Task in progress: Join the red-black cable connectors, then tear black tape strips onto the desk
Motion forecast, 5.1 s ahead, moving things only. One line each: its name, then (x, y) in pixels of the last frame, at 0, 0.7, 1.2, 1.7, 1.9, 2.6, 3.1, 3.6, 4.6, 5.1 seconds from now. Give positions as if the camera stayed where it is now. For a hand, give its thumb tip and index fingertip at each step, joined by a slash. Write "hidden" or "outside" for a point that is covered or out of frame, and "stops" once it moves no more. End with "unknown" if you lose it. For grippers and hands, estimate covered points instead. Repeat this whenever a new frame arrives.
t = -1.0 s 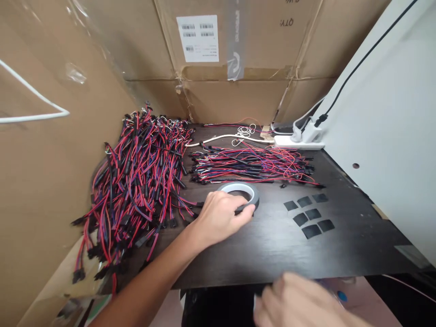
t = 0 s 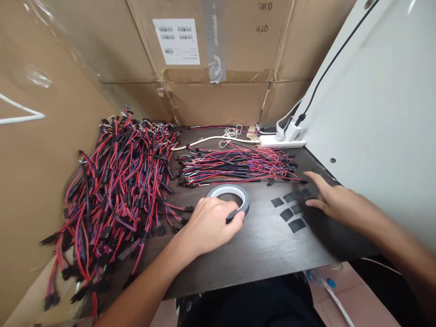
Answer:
black tape roll: (228, 201) (237, 195) (239, 197) (246, 203) (242, 201) (233, 201) (233, 204) (228, 200) (238, 200) (240, 196)
left hand: (239, 213)/(232, 223) (244, 215)/(256, 199) (243, 209)/(239, 211) (248, 220)/(251, 213) (247, 222)/(249, 214) (243, 217)/(239, 221) (241, 211)/(234, 222) (240, 214)/(233, 220) (239, 220)/(252, 214) (248, 217)/(255, 209)
right hand: (306, 197)/(305, 177) (255, 205)/(254, 209) (258, 228)/(250, 234) (297, 202)/(294, 191) (273, 204)/(270, 192) (251, 216)/(256, 226) (255, 255)/(247, 268) (322, 210)/(310, 193) (297, 198)/(297, 194) (260, 199)/(259, 206)

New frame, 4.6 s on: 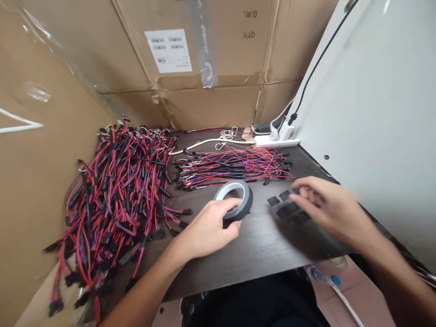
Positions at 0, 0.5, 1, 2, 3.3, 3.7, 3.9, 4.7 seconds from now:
black tape roll: (234, 201) (234, 197) (227, 196) (225, 199) (220, 201) (221, 200) (227, 204) (239, 203)
left hand: (235, 221)/(247, 214) (243, 217)/(250, 209) (236, 206)/(235, 215) (239, 206)/(235, 214) (232, 209)/(227, 219) (233, 210)/(225, 222) (239, 217)/(236, 223) (246, 219)/(249, 222)
right hand: (291, 196)/(290, 192) (254, 199)/(252, 205) (264, 216)/(254, 219) (251, 207)/(249, 214) (307, 265)/(315, 238) (304, 256)/(318, 260) (312, 258)/(323, 253) (263, 221)/(258, 229)

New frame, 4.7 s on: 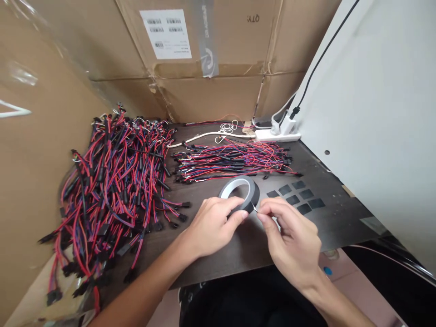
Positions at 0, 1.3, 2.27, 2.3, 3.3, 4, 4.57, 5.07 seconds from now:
black tape roll: (240, 196) (228, 197) (219, 196) (220, 197) (222, 195) (237, 199) (230, 195) (229, 196)
black tape strip: hidden hidden (275, 247) (285, 245) (318, 256) hidden hidden hidden
left hand: (246, 212)/(249, 215) (240, 208)/(238, 211) (229, 201)/(226, 211) (230, 202)/(227, 212) (236, 206)/(230, 217) (247, 220)/(251, 220) (241, 210)/(240, 208) (242, 211)/(241, 210)
right hand: (264, 214)/(259, 221) (258, 207)/(255, 215) (286, 259)/(266, 261) (295, 254)/(276, 250) (317, 245)/(337, 251) (261, 205)/(260, 215) unknown

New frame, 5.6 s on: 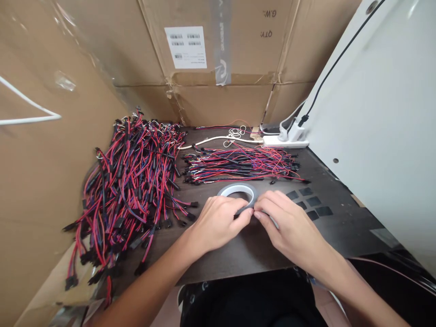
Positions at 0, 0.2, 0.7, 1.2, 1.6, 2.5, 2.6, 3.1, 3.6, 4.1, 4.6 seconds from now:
black tape roll: (237, 199) (241, 206) (243, 206) (245, 209) (247, 211) (241, 207) (240, 206) (235, 205) (236, 201) (236, 201) (249, 203)
black tape strip: hidden hidden hidden hidden hidden hidden hidden (276, 262) (338, 256) (340, 259) hidden
left hand: (248, 210)/(245, 218) (250, 219)/(243, 229) (255, 219)/(248, 228) (256, 224)/(246, 232) (256, 225)/(242, 239) (257, 222)/(244, 229) (257, 222)/(244, 229) (247, 210)/(234, 221) (249, 211)/(238, 221) (249, 213)/(237, 222) (249, 225)/(267, 218)
right hand: (258, 210)/(256, 220) (262, 229)/(260, 242) (264, 225)/(259, 236) (266, 224)/(262, 235) (269, 242)/(258, 245) (267, 229)/(265, 233) (265, 225)/(269, 241) (292, 277)/(271, 270) (339, 246)/(347, 235) (331, 246)/(346, 246) (305, 228)/(300, 218)

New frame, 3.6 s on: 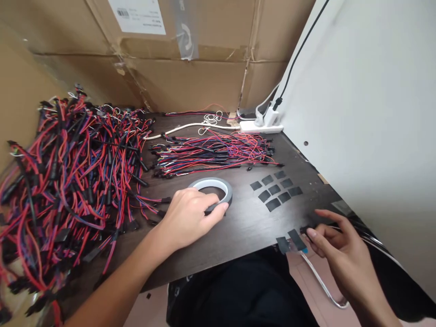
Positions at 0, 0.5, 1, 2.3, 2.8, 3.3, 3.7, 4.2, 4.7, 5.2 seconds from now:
black tape roll: (211, 193) (211, 193) (223, 194) (208, 190) (209, 190) (207, 192) (211, 196) (211, 196) (211, 196) (211, 200)
left hand: (224, 203)/(214, 214) (224, 205)/(213, 215) (224, 218)/(241, 207) (223, 202)/(219, 203) (226, 206)/(221, 204) (222, 201)/(218, 207) (225, 206)/(219, 215) (226, 206)/(217, 215) (226, 205)/(216, 215) (225, 209)/(211, 222)
right hand: (307, 225)/(314, 213) (300, 225)/(313, 222) (276, 213)/(272, 204) (263, 206)/(262, 217) (232, 194)/(225, 184) (233, 202)/(226, 207) (237, 212)/(231, 223) (235, 208)/(229, 217) (234, 206)/(236, 220) (233, 213)/(232, 228)

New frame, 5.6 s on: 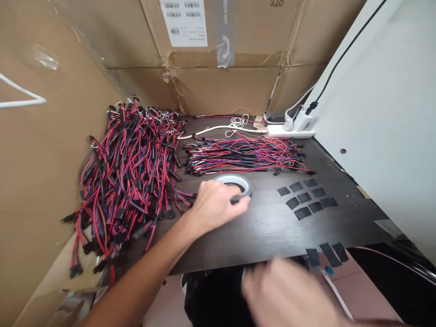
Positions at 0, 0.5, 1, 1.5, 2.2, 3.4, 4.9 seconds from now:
black tape roll: (232, 189) (233, 188) (234, 188) (244, 196) (248, 192) (244, 191) (236, 193)
left hand: (247, 198)/(236, 209) (244, 193)/(234, 206) (246, 195)/(234, 207) (249, 220)/(249, 217) (259, 214)/(258, 209) (260, 204)/(260, 208) (250, 204)/(240, 214)
right hand: (268, 241)/(255, 262) (363, 236)/(368, 212) (346, 240)/(355, 240) (342, 238)/(369, 257) (265, 196)/(265, 212) (286, 209)/(287, 215) (266, 201)/(266, 212)

